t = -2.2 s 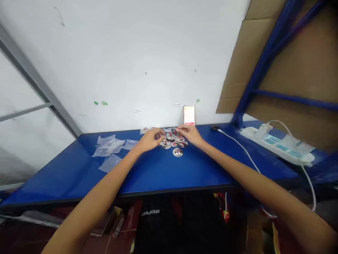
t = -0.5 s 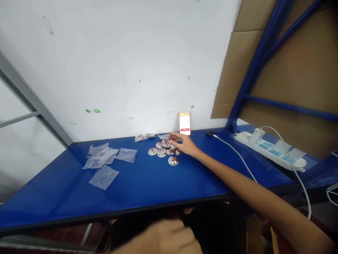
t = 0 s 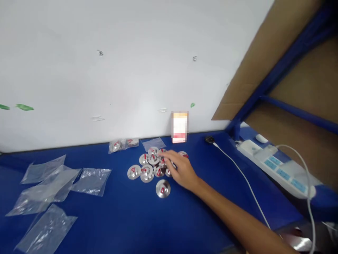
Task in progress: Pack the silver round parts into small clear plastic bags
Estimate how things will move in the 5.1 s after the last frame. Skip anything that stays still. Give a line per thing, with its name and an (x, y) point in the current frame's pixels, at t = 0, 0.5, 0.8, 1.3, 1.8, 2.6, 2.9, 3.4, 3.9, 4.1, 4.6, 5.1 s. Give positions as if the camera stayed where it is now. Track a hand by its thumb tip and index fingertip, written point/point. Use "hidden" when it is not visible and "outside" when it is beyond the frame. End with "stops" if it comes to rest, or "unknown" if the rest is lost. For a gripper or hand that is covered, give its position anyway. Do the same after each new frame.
silver round part with red piece: (164, 155) (166, 154) (165, 152) (156, 154) (162, 148) (153, 155) (132, 143) (125, 144) (131, 151) (131, 150) (138, 155) (136, 151)
small clear plastic bag: (153, 144) (153, 144) (153, 144) (153, 144) (153, 144) (153, 144) (153, 144) (142, 150) (148, 159) (147, 160) (146, 162) (159, 139)
right hand: (167, 160)/(156, 152) (168, 153)/(160, 148) (166, 150)/(159, 145) (156, 153)/(148, 144) (164, 146)/(162, 152) (156, 160)/(149, 150) (154, 150)/(149, 144) (148, 151)/(144, 150) (148, 157)/(146, 155) (147, 157)/(147, 156) (147, 161)/(143, 158) (164, 142)/(159, 140)

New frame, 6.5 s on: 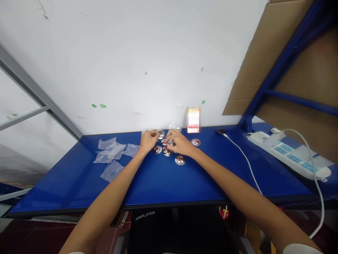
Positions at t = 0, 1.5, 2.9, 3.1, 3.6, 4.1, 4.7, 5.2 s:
silver round part with red piece: (161, 134) (165, 135) (165, 138) (165, 136) (163, 136) (157, 137) (158, 141) (162, 140)
left hand: (159, 134)/(161, 136) (169, 135)/(169, 133) (167, 139)/(167, 139) (164, 137)/(164, 137) (160, 135)/(160, 134) (158, 139)/(161, 135) (157, 141)/(159, 142) (163, 138)/(163, 140)
right hand: (168, 143)/(166, 144) (171, 134)/(170, 134) (167, 139)/(169, 140) (165, 143)/(166, 132) (173, 132)/(172, 124) (185, 137)/(182, 137) (182, 142)/(182, 142) (173, 134)/(172, 124)

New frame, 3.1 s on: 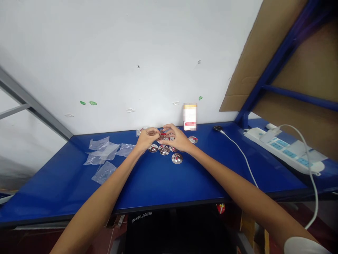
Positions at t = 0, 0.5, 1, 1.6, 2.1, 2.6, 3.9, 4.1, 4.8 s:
silver round part with red piece: (162, 134) (159, 134) (153, 135) (154, 140) (158, 138) (164, 139) (157, 131) hidden hidden
small clear plastic bag: (170, 128) (170, 128) (170, 128) (170, 128) (170, 128) (166, 127) (164, 124) (168, 125) (170, 129)
left hand: (160, 136)/(160, 135) (156, 134)/(155, 133) (153, 138)/(157, 133) (153, 140)/(155, 141) (159, 136)/(159, 138) (164, 140)/(167, 138) (162, 133)/(161, 133) (161, 132)/(162, 134) (164, 138)/(171, 135)
right hand: (161, 142)/(162, 130) (169, 130)/(168, 122) (182, 134)/(178, 135) (179, 140)/(179, 140) (169, 132)/(168, 121) (167, 133)/(165, 129) (170, 134)/(167, 129) (169, 142)/(163, 129) (168, 143)/(162, 131)

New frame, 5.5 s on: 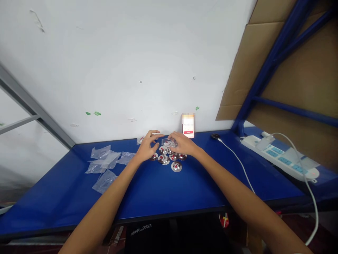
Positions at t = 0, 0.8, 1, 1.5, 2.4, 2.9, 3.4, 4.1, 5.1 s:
silver round part with red piece: hidden (154, 136) (160, 139) (148, 134) (160, 149) (150, 132) (160, 138) (163, 145) (167, 144)
small clear plastic bag: (168, 143) (171, 137) (171, 138) (167, 135) (171, 138) (167, 145) (165, 148) (169, 151) (169, 149)
left hand: (158, 144)/(165, 137) (155, 134)/(152, 135) (160, 136)/(158, 137) (152, 133)/(154, 130) (164, 150)/(166, 149) (153, 131)/(152, 130) (160, 138)/(160, 138) (161, 143)/(162, 145) (167, 145)/(168, 145)
right hand: (171, 148)/(168, 141) (170, 143)/(171, 135) (169, 145)/(168, 135) (166, 141)/(167, 136) (171, 135)/(166, 140) (168, 136)/(164, 149) (168, 137)/(162, 154) (169, 155)/(164, 155) (167, 148)/(165, 149)

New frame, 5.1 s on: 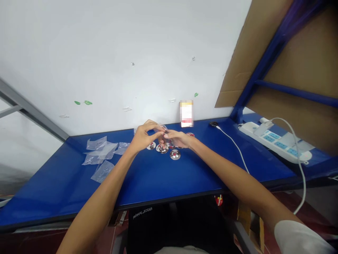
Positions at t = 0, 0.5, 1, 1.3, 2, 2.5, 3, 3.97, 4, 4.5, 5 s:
silver round part with red piece: (164, 132) (168, 139) (162, 130) (161, 133) (160, 133) (159, 134) (160, 135) stops
small clear plastic bag: (165, 135) (166, 136) (161, 126) (161, 129) stops
left hand: (164, 134)/(165, 133) (161, 130)/(163, 131) (160, 126)/(158, 124) (159, 127)/(158, 127) (158, 128)/(157, 126) (158, 129)/(159, 128) (160, 130)/(159, 130) (160, 130)/(160, 130) (160, 131)/(160, 130) (158, 129)/(158, 129) (160, 130)/(160, 128)
right hand: (164, 136)/(162, 138) (162, 134)/(161, 138) (163, 125)/(161, 121) (163, 126)/(164, 130) (164, 127)/(163, 126) (162, 128)/(161, 124) (162, 129)/(162, 129) stops

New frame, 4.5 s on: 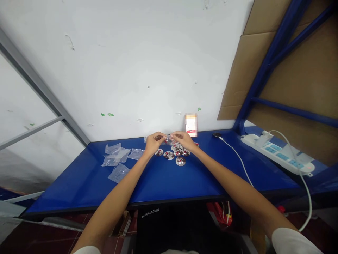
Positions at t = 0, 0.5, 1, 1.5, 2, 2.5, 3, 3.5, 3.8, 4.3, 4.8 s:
silver round part with red piece: (169, 140) (169, 140) (167, 141) (167, 140) (168, 140) (168, 139) (166, 138) (167, 141) (168, 140) (169, 141) (161, 135)
small clear plastic bag: (169, 139) (169, 138) (167, 140) (167, 140) (168, 139) (168, 138) (166, 138) (167, 140) (168, 140) (169, 140) (161, 136)
left hand: (166, 137)/(166, 137) (168, 138)/(169, 136) (166, 137)/(167, 137) (166, 136)/(168, 137) (168, 139)/(168, 138) (168, 137)/(168, 137) (164, 135)/(165, 136) (167, 136)/(168, 139) (168, 137)/(169, 139) (172, 140)/(172, 139) (158, 133)/(159, 133)

